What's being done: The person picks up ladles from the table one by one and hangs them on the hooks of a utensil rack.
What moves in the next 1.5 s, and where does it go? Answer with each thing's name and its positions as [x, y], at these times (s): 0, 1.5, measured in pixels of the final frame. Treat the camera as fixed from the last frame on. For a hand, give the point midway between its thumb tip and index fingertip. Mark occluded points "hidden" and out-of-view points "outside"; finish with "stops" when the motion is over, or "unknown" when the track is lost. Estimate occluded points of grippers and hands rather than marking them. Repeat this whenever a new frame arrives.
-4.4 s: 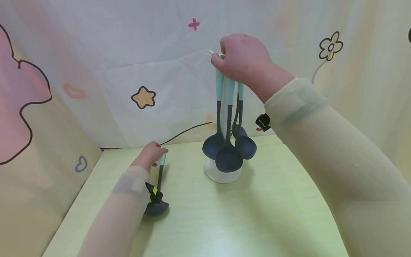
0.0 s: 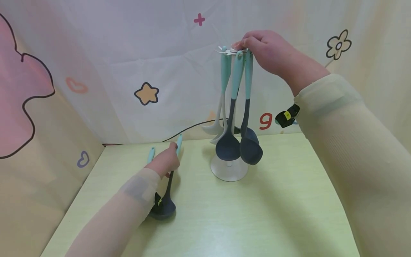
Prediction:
dark ladle with mint handle: [171, 178] [189, 121]
left hand: [178, 152] [192, 109]

